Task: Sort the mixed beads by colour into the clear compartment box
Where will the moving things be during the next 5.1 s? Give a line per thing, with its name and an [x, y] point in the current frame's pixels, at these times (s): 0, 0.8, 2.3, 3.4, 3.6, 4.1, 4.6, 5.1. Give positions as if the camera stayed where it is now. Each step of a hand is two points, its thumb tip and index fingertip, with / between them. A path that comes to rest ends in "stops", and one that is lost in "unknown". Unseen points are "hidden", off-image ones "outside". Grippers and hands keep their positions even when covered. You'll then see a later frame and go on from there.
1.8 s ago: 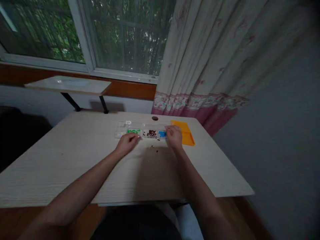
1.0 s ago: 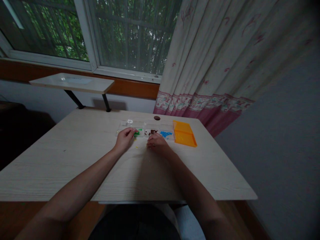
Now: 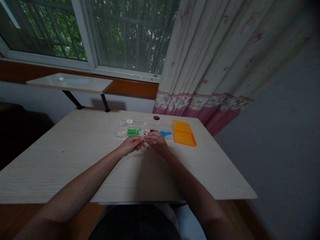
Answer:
left hand: [144, 139]/[143, 146] [128, 129]/[129, 129] [138, 151]/[139, 145] [142, 141]/[141, 141] [141, 136]/[139, 140] [140, 136]/[138, 140] [141, 139]/[142, 139] [143, 140]/[143, 138]
right hand: [145, 140]/[143, 139] [150, 137]/[147, 135] [147, 146]/[146, 145] [149, 136]/[149, 136] [149, 136]/[149, 137] [149, 136]/[149, 137] [149, 137]/[148, 138] [145, 139]/[144, 142]

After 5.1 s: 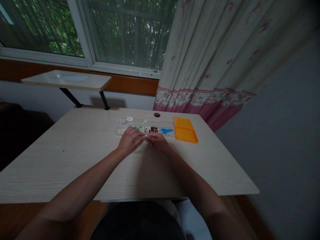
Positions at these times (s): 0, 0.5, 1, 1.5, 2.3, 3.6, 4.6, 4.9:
small yellow bead: [146, 136] [135, 128] [121, 127] hidden hidden hidden hidden hidden
left hand: [144, 138]/[144, 136] [135, 129]/[135, 130] [119, 125]/[118, 127] [123, 124]/[121, 128] [145, 141]/[143, 138] [120, 123]/[119, 127] [146, 145]/[140, 142] [145, 142]/[140, 141]

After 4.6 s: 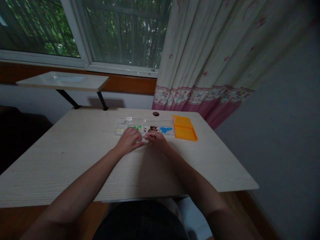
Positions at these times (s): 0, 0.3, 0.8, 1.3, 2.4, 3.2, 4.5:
left hand: [145, 144]/[139, 141] [145, 141]/[139, 141] [130, 127]/[130, 128] [119, 122]/[118, 127] [145, 140]/[140, 139] [125, 125]/[124, 130] [118, 124]/[122, 122]
right hand: [144, 136]/[144, 138] [142, 137]/[143, 142] [146, 139]/[145, 139] [147, 141]/[146, 141] [144, 137]/[143, 139] [153, 143]/[150, 142] [147, 139]/[146, 140]

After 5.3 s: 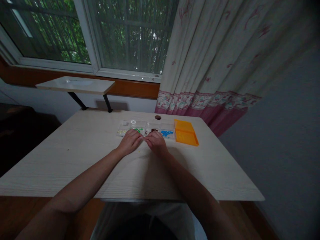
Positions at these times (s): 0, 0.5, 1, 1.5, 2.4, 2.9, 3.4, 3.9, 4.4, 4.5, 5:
left hand: [142, 138]/[142, 139] [119, 123]/[119, 127] [121, 124]/[120, 129] [141, 139]/[139, 138] [143, 139]/[144, 135] [136, 133]/[137, 131] [120, 127]/[118, 121] [124, 129]/[122, 124] [122, 130]/[118, 124] stops
right hand: [144, 139]/[143, 139] [156, 133]/[153, 127] [163, 130]/[160, 127] [160, 132]/[159, 131] [158, 133]/[158, 134] [156, 138]/[157, 138] [161, 135]/[161, 136] [175, 133]/[176, 130] [159, 138]/[158, 138] [157, 139]/[156, 139] [155, 140]/[154, 139]

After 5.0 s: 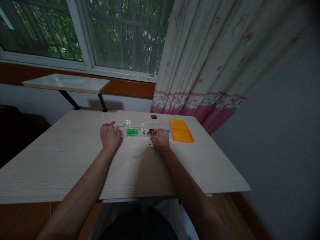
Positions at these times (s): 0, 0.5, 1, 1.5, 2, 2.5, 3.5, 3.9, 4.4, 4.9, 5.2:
left hand: [119, 130]/[115, 122] [142, 139]/[143, 133] [143, 139]/[144, 137] [132, 132]/[134, 131] [119, 128]/[119, 129] [121, 128]/[122, 127] [142, 142]/[142, 141] [133, 133]/[133, 134] [117, 126]/[117, 127] stops
right hand: [152, 139]/[151, 139] [145, 136]/[145, 137] [144, 137]/[144, 138] [154, 135]/[153, 135] [156, 139]/[155, 139] [154, 138]/[153, 139] [144, 139]/[144, 141] [151, 136]/[150, 137] [154, 145]/[153, 144] [154, 143]/[152, 144] [153, 141]/[152, 142]

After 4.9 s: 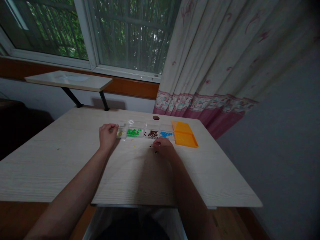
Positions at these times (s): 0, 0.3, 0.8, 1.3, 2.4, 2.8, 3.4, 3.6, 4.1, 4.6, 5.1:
small yellow bead: hidden hidden hidden [145, 142] [143, 141] [142, 141] [141, 140] [141, 140] [141, 140] [120, 126] hidden
left hand: [117, 126]/[117, 127] [116, 125]/[116, 126] [140, 141]/[141, 138] [143, 145]/[144, 143] [142, 143]/[145, 141] [141, 142]/[144, 141] [142, 144]/[145, 138] [142, 144]/[144, 140] [139, 140]/[140, 139] [119, 125]/[119, 127] [115, 125]/[116, 125]
right hand: [154, 145]/[153, 146] [153, 144]/[153, 144] [150, 141]/[150, 143] [145, 142]/[145, 144] [144, 144]/[144, 142] [144, 143]/[144, 141] [145, 144]/[145, 140] [144, 143]/[145, 139] [144, 143]/[143, 141] [144, 148]/[142, 148] [144, 147]/[143, 146]

